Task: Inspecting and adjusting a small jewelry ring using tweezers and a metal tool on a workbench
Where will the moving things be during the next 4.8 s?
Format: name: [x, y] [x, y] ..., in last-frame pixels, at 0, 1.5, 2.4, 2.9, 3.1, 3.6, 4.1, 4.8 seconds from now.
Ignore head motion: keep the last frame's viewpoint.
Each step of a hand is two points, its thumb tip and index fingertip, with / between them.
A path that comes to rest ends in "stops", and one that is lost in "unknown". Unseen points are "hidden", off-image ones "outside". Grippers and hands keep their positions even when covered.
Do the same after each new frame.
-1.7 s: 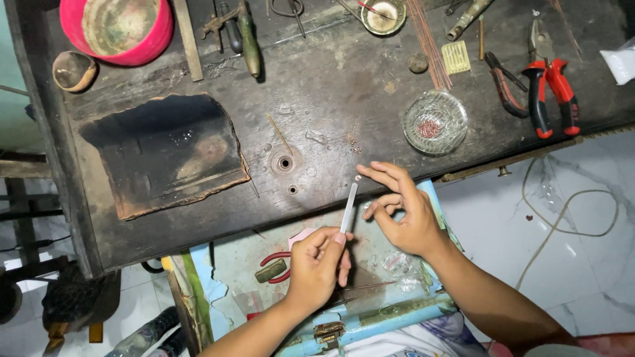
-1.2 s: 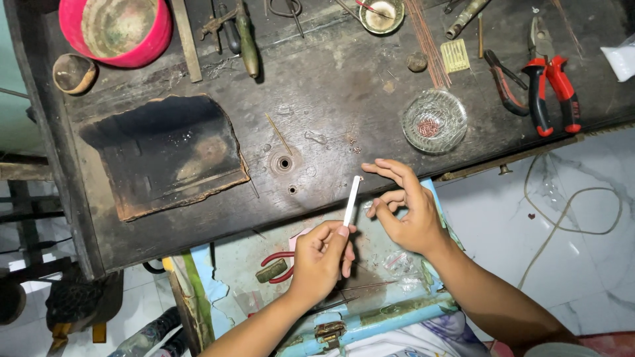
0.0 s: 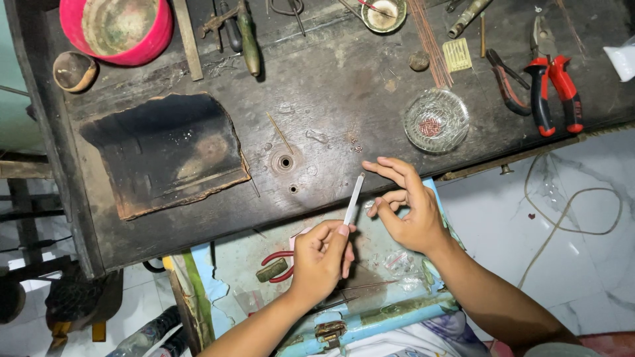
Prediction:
flat metal tweezers: [352, 203] [356, 204] [332, 261] [300, 286] [300, 286] hidden hidden hidden
small copper filigree ring: [363, 175] hidden [364, 189] [338, 207] [325, 217] [281, 248] [291, 258] hidden
left hand: [346, 228]/[356, 233] [347, 227]/[359, 232] [329, 261]/[316, 261] [312, 262]/[315, 223] [275, 293]/[291, 239] [232, 309]/[265, 246] [248, 314]/[276, 257] [264, 328]/[277, 269]
right hand: [380, 201]/[381, 162] [385, 196]/[388, 162] [369, 198]/[379, 166] [351, 219]/[366, 183] [320, 238]/[326, 204] [303, 249]/[308, 207] [304, 262]/[304, 245] [307, 248]/[308, 235]

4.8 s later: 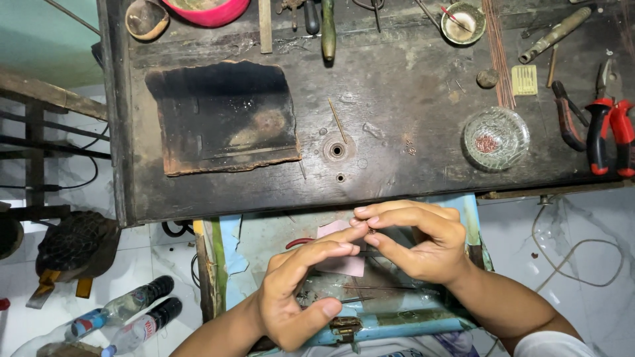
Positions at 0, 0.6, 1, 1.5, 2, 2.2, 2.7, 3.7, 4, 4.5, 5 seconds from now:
left hand: [336, 302]/[352, 247] [328, 292]/[346, 232] [334, 299]/[344, 233] [334, 301]/[346, 237] [334, 304]/[347, 237] [335, 306]/[348, 238] [333, 306]/[348, 240] [334, 307]/[350, 244] [334, 309]/[350, 244] [330, 311]/[350, 242] [288, 293]/[347, 215]
right hand: [367, 236]/[373, 223] [364, 240]/[370, 226] [361, 251]/[368, 230] [368, 256]/[365, 240] [364, 259]/[368, 240] [365, 259]/[366, 238] [366, 260]/[368, 241] [364, 260]/[367, 244] [363, 261]/[368, 244] [367, 262]/[373, 242] [369, 248]/[371, 226]

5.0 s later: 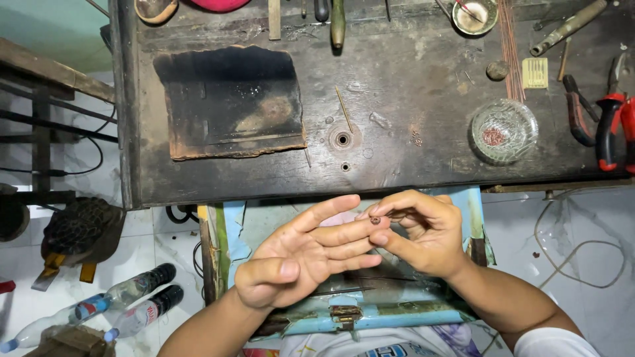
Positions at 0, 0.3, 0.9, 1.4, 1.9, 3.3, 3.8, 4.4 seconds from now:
flat metal tweezers: hidden hidden hidden hidden hidden [393, 207] [413, 199] [418, 197]
small copper filigree ring: [375, 220] [373, 224] [371, 229] [373, 230] hidden [404, 172] [404, 172] hidden
left hand: [294, 272]/[352, 200] [291, 273]/[352, 202] [291, 275]/[356, 209] [294, 276]/[358, 211] [345, 245]/[353, 204] [391, 226]/[395, 217] [411, 218]/[417, 216] [412, 212]/[418, 213]
right hand: [373, 235]/[376, 214] [373, 237]/[377, 216] [375, 245]/[379, 222] [377, 245]/[380, 223] [383, 213]/[386, 201] [435, 181]/[433, 173] [456, 180]/[453, 172] [454, 180]/[451, 173]

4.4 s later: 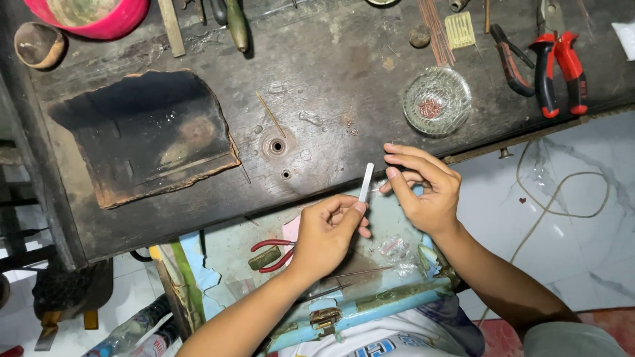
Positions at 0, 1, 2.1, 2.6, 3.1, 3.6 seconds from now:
flat metal tweezers: [364, 189] [361, 188] [361, 187] [345, 233] [344, 246] hidden
left hand: [361, 206]/[369, 205] [359, 206]/[367, 209] [357, 203]/[364, 206] [338, 243]/[340, 250] [328, 235]/[333, 221] [236, 306]/[281, 230]
right hand: [393, 166]/[387, 160] [393, 166]/[387, 158] [391, 169]/[385, 159] [375, 184]/[369, 164] [369, 186]/[365, 177] [302, 261]/[298, 241]

